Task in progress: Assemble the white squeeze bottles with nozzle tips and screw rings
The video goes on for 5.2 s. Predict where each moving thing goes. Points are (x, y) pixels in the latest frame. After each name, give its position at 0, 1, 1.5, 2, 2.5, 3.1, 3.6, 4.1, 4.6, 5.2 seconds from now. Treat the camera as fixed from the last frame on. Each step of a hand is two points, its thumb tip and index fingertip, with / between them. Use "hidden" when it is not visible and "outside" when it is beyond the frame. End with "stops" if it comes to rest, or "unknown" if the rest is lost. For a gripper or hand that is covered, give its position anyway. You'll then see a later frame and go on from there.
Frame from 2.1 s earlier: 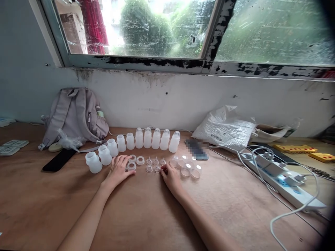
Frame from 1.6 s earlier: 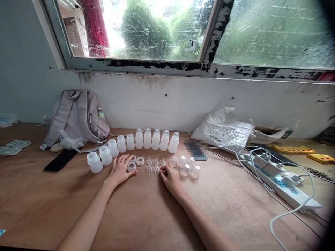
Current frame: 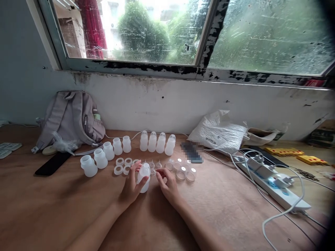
white squeeze bottle: (144, 179) (151, 192) (153, 201) (148, 189) (154, 189) (154, 204) (146, 197) (150, 199) (147, 185) (135, 142)
clear dome cap: (146, 167) (163, 169) (180, 163) (174, 172) stops
white screw ring: (145, 171) (159, 175) (163, 183) (152, 171) (159, 178) (161, 181) (155, 177) (160, 180) (165, 174) (151, 192)
clear nozzle tip: hidden hidden (166, 177) (153, 164) (162, 173) (164, 174) (158, 171) (164, 174) (167, 169) (152, 189)
left hand: (146, 177)/(140, 162) (154, 181)/(163, 189) (154, 191)/(166, 199) (149, 177)/(158, 180) (161, 197)/(160, 184) (156, 201)/(162, 200) (146, 190)/(159, 194) (151, 183)/(165, 192) (149, 183)/(152, 173) (139, 143)/(138, 133)
right hand: (158, 173)/(156, 173) (164, 169)/(158, 168) (177, 163)/(179, 157) (170, 169)/(175, 164) (154, 180)/(150, 174) (158, 183)/(153, 183) (162, 175)/(158, 170) (165, 169)/(164, 172) (170, 166)/(167, 165) (152, 196)/(149, 188)

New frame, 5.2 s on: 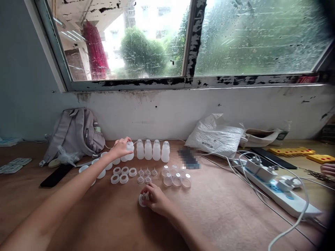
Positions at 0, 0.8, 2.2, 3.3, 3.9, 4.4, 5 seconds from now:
white screw ring: (143, 200) (144, 200) (140, 192) (134, 185) (130, 180) stops
clear nozzle tip: (144, 197) (146, 196) (144, 192) (155, 182) stops
left hand: (133, 152)/(132, 142) (133, 152)/(135, 144) (139, 196)/(143, 187) (135, 189)/(135, 180) (131, 182)/(131, 178) (132, 182)/(131, 173) (132, 182)/(129, 171)
right hand: (145, 204)/(142, 196) (145, 204)/(142, 193) (146, 195)/(145, 192) (154, 186)/(151, 179) (156, 180)/(154, 177) (156, 179)/(155, 175) (155, 180)/(155, 174)

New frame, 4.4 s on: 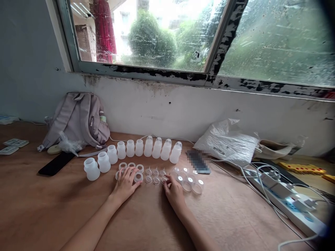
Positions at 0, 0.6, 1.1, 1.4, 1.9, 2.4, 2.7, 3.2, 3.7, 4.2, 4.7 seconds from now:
white squeeze bottle: (148, 148) (148, 148) (148, 148) (148, 148) (148, 149) (151, 196) (158, 201) (160, 196) (149, 189) (150, 186) (154, 197)
clear dome cap: (150, 139) (150, 139) (150, 139) (150, 139) (157, 159) (169, 190) (175, 190) (177, 186) (203, 171) (180, 195) (180, 194)
white screw ring: (149, 142) (149, 142) (149, 142) (149, 142) (155, 162) (163, 192) (171, 193) (174, 188) (160, 178) (157, 172) (162, 187)
clear nozzle tip: hidden hidden hidden hidden hidden hidden hidden hidden (165, 173) (160, 167) (160, 166)
left hand: (140, 180)/(139, 171) (140, 180)/(137, 168) (137, 180)/(138, 167) (137, 179)/(139, 168) (138, 177)/(135, 161) (149, 207)/(152, 192) (158, 216)/(156, 207) (155, 204)/(162, 207) (142, 195)/(152, 201) (146, 194)/(155, 193) (155, 211)/(153, 201)
right hand: (166, 181)/(164, 176) (166, 182)/(165, 175) (165, 179)/(164, 171) (154, 152)/(151, 144) (148, 148)/(149, 142) (166, 186)/(167, 186) (178, 179)/(182, 191) (180, 176)/(185, 188) (200, 171)/(198, 172) (179, 191)/(182, 184) (157, 177)/(158, 175)

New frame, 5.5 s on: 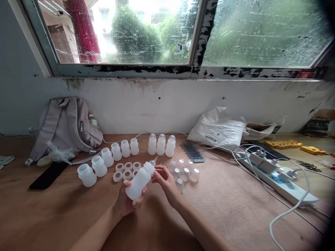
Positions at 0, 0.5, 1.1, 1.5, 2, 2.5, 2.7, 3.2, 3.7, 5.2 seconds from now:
white squeeze bottle: (139, 182) (143, 186) (136, 166) (140, 166) (143, 147) stops
white screw ring: (149, 168) (156, 174) (146, 192) (145, 192) (145, 192) (137, 181) (135, 179) (140, 188) (133, 199) (111, 187)
clear nozzle tip: (154, 162) (161, 171) (148, 188) (146, 189) (145, 189) (138, 180) (136, 177) (143, 187) (147, 187) (148, 185)
left hand: (132, 182)/(143, 194) (136, 187)/(147, 193) (134, 171)/(137, 170) (139, 176)/(134, 163) (149, 204)/(149, 183) (140, 185)/(138, 175) (137, 182)/(137, 173) (143, 192)/(142, 184) (136, 204)/(134, 194) (111, 190)/(110, 185)
right hand: (156, 173)/(155, 169) (164, 167)/(162, 169) (148, 186)/(146, 186) (147, 161)/(146, 159) (144, 144)/(143, 143) (140, 146)/(141, 146) (138, 174)/(138, 171) (147, 189)/(145, 187) (150, 189)/(148, 187) (150, 185)/(149, 182)

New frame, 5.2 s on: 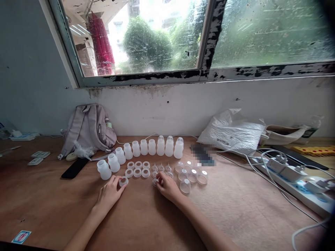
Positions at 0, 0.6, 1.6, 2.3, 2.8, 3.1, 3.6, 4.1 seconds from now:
white squeeze bottle: (161, 147) (161, 147) (161, 147) (160, 147) (161, 147) (160, 147) (155, 186) (161, 205)
clear dome cap: (185, 186) (185, 186) (185, 186) (185, 186) (185, 186) (185, 186) (170, 183) (182, 184)
clear dome cap: (161, 139) (161, 139) (161, 139) (163, 139) (163, 138) (163, 138) (169, 157) (179, 191)
white screw ring: (161, 142) (161, 142) (161, 142) (162, 141) (163, 141) (162, 141) (164, 183) (174, 196)
left hand: (124, 183)/(122, 180) (132, 182)/(132, 179) (145, 174)/(148, 173) (146, 175)/(149, 172) (146, 175)/(149, 172) (146, 175)/(149, 172) (156, 191)/(154, 177) (164, 209)/(168, 210)
right hand: (158, 183)/(157, 180) (159, 183)/(156, 180) (160, 145)/(160, 137) (163, 144)/(162, 138) (162, 144)/(162, 138) (161, 143)/(161, 138) (163, 184)/(164, 178) (179, 185)/(182, 197)

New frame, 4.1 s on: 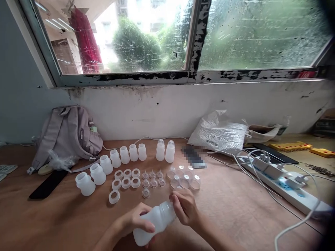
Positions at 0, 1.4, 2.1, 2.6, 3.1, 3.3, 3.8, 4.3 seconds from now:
white squeeze bottle: (152, 224) (138, 190) (125, 201) (132, 205) (133, 191) (132, 182) (135, 183) (151, 155)
clear dome cap: (172, 207) (185, 194) stops
white screw ring: (167, 211) (137, 175) (129, 180) (141, 186) (158, 185) (157, 198) (153, 206) (152, 206)
clear nozzle tip: hidden (137, 169) (131, 171) (143, 177) (158, 177) (157, 193) (154, 203) (152, 203)
left hand: (155, 231)/(161, 229) (143, 194)/(141, 183) (121, 204)/(134, 200) (131, 205)/(143, 206) (129, 180)/(143, 186) (128, 178)/(137, 177) (138, 187)/(134, 177) (149, 206)/(149, 197)
right hand: (172, 198)/(176, 211) (128, 176)/(133, 177) (138, 173)/(137, 165) (142, 175)/(152, 177) (161, 178)/(160, 179) (161, 195)/(159, 196) (140, 174)/(141, 171) (154, 153)/(152, 153)

